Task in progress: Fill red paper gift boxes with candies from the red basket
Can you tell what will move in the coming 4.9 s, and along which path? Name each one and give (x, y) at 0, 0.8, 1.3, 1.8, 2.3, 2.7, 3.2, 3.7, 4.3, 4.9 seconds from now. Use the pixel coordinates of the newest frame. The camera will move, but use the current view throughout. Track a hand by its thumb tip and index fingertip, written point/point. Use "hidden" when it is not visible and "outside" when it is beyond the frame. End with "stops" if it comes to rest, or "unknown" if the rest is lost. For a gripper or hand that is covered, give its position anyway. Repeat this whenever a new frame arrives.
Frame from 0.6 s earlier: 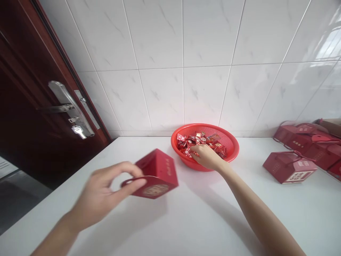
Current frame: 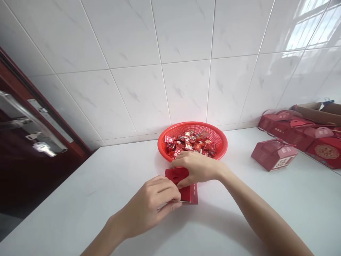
red gift box with round gold emblem: (183, 186) (175, 198) (174, 197) (171, 196) (171, 195) (170, 193) (174, 209) (179, 220) (174, 218) (181, 149)
left hand: (177, 198)/(176, 207) (171, 199)/(168, 217) (162, 199)/(161, 218) (160, 195)/(167, 181) (168, 191)/(167, 167) (163, 176)/(167, 167) (163, 194)/(174, 189) (170, 232)/(172, 191) (170, 210)/(177, 189) (134, 168)/(146, 144)
right hand: (177, 185)/(175, 175) (187, 172)/(187, 182) (182, 174)/(180, 187) unknown

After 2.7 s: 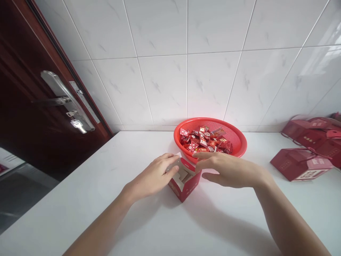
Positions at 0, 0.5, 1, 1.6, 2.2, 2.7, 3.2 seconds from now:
red gift box with round gold emblem: (184, 181) (188, 196) (191, 206) (188, 203) (199, 141) (205, 136) (186, 141)
left hand: (180, 164)/(182, 157) (179, 180)/(187, 178) (184, 214)/(186, 179) (186, 195)/(192, 178) (161, 150)/(169, 131) (195, 145)/(189, 121) (181, 136)/(178, 121)
right hand: (204, 173)/(201, 182) (199, 184)/(200, 198) (215, 204)/(205, 198) (203, 195)/(199, 198) (216, 131)/(220, 139) (211, 129)/(213, 132) (205, 131)/(203, 138)

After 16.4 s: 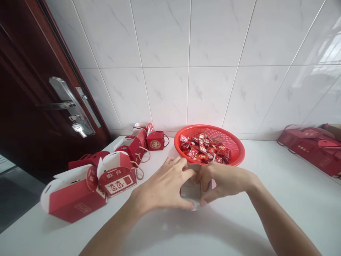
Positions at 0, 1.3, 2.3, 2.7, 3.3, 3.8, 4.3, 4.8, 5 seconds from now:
red gift box with round gold emblem: (193, 188) (185, 198) (182, 196) (183, 196) (186, 193) stops
left hand: (195, 208)/(192, 187) (183, 211)/(190, 174) (169, 221)/(180, 187) (172, 219)/(179, 186) (176, 209)/(185, 185) (189, 154)/(192, 156) (199, 165)/(201, 157) stops

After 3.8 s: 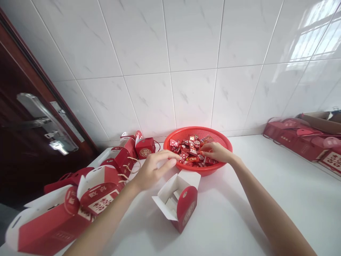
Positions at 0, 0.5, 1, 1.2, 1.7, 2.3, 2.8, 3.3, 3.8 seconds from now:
left hand: (176, 160)/(181, 161) (191, 168)/(193, 160) (192, 171)/(190, 162) (193, 168)/(190, 162) (196, 154)/(192, 153) (201, 148)/(196, 147) (201, 141)/(201, 146) (199, 150)/(201, 141) (203, 147)/(201, 148)
right hand: (201, 153)/(199, 154) (202, 160)/(202, 159) (203, 162)/(203, 161) (203, 162)/(204, 161) (204, 158)/(198, 150) (201, 148)/(201, 150) (201, 149)/(200, 148) (200, 150)/(198, 146) (200, 152)/(202, 150)

